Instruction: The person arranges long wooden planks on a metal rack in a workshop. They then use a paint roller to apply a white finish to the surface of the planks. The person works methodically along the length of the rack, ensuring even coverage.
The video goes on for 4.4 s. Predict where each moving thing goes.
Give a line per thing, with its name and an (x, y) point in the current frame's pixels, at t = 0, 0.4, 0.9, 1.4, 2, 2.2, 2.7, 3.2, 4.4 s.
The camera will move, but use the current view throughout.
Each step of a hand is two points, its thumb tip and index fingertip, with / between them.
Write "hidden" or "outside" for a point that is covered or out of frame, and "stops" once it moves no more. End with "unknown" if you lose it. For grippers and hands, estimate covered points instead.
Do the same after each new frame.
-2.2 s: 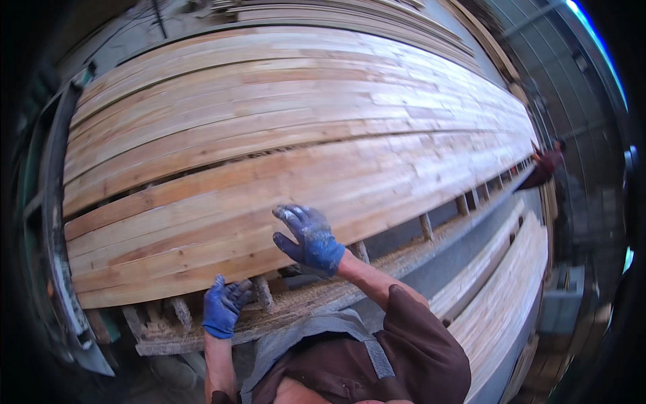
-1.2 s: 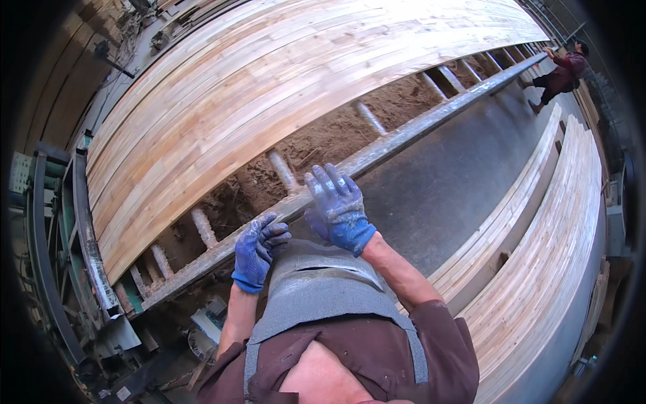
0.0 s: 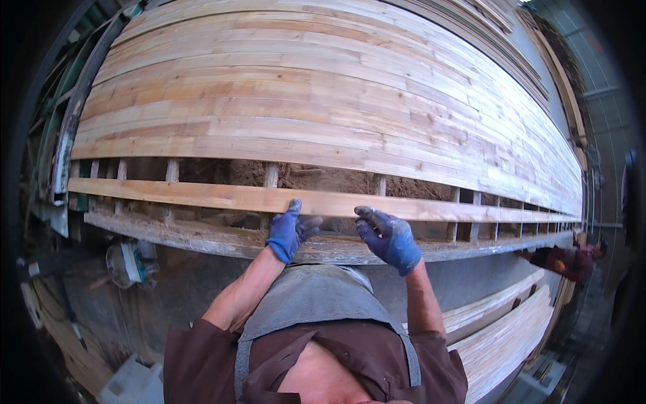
long narrow wooden plank: (323, 204) (323, 205) (231, 184) (231, 184) (231, 184) (231, 184) (324, 189) (435, 192) (375, 175)
left hand: (295, 200)/(305, 204) (309, 217)/(323, 218) (286, 226)/(308, 231) (269, 230)/(293, 231) (265, 223)/(288, 223) (264, 222)/(285, 222) (232, 220)/(242, 221) (222, 177)/(234, 188) (234, 183)/(245, 188)
right hand: (360, 225)/(360, 211) (332, 174)/(334, 185) (340, 170)/(339, 144) (287, 186)/(290, 193) (308, 141)/(307, 125) (291, 167)/(289, 156) (320, 136)/(320, 128) (389, 203)/(383, 203) (403, 192)/(398, 196)

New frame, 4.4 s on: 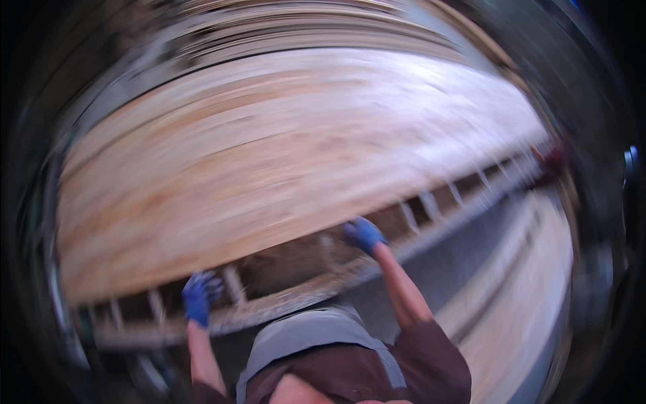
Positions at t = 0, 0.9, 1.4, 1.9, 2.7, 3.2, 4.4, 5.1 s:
long narrow wooden plank: (308, 222) (222, 325) stops
left hand: (200, 271)/(210, 272) (306, 396)/(311, 391) outside (308, 398)/(303, 391) outside outside outside outside
right hand: (346, 224)/(344, 229) (251, 350)/(246, 346) (206, 401)/(203, 401) outside outside outside outside outside

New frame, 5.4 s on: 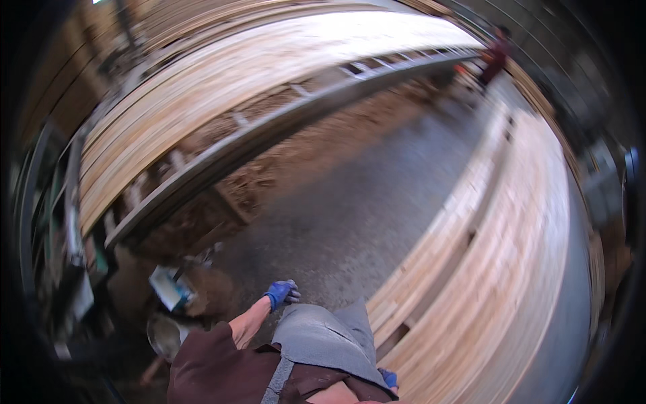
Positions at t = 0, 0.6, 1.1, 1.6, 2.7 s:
left hand: (291, 282)/(297, 289) (261, 289)/(270, 291) (246, 283)/(254, 283) (222, 233)/(222, 235) outside
right hand: (377, 369)/(377, 372) (378, 206)/(378, 213) (263, 171)/(261, 164) (209, 195)/(218, 221) outside

